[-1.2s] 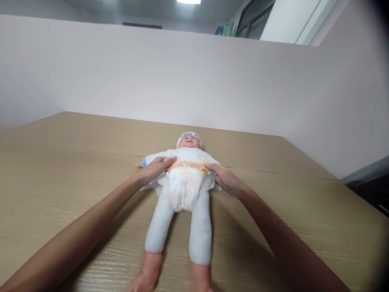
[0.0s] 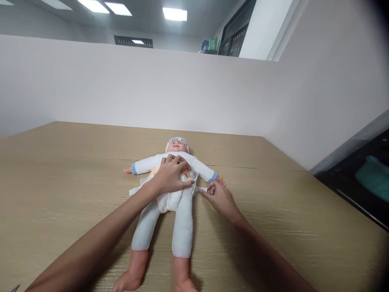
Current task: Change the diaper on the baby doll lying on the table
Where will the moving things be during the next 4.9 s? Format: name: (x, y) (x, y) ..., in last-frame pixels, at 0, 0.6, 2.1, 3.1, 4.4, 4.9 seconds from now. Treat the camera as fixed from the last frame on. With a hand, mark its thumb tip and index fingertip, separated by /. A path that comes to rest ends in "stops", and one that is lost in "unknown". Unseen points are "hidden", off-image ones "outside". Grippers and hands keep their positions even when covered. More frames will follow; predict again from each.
left hand: (193, 181)/(189, 171) (191, 181)/(188, 170) (144, 179)/(140, 178) (146, 165)/(138, 178) (161, 172)/(163, 168) (153, 187)/(155, 190)
right hand: (201, 189)/(208, 191) (190, 171)/(194, 179) (177, 172)/(173, 162) (151, 178)/(154, 187) (166, 165)/(175, 170) (179, 178)/(177, 177)

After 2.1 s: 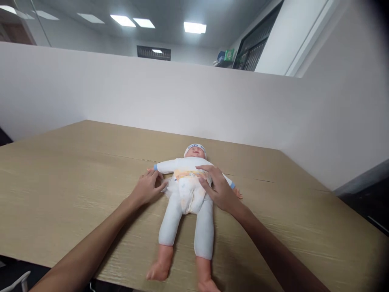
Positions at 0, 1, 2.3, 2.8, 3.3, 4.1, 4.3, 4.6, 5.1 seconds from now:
left hand: (166, 181)/(161, 180) (172, 168)/(162, 179) (184, 176)/(185, 173) (181, 190)/(181, 192) (188, 208)/(178, 208) (187, 207)/(180, 209) (185, 205)/(174, 201) (185, 210)/(177, 201) (187, 205)/(188, 198)
right hand: (201, 178)/(197, 169) (175, 181)/(178, 190) (189, 171)/(198, 176) (203, 185)/(201, 183) (200, 215)/(201, 215) (195, 214)/(200, 208) (199, 210)/(208, 205) (198, 212)/(204, 209) (199, 208)/(202, 209)

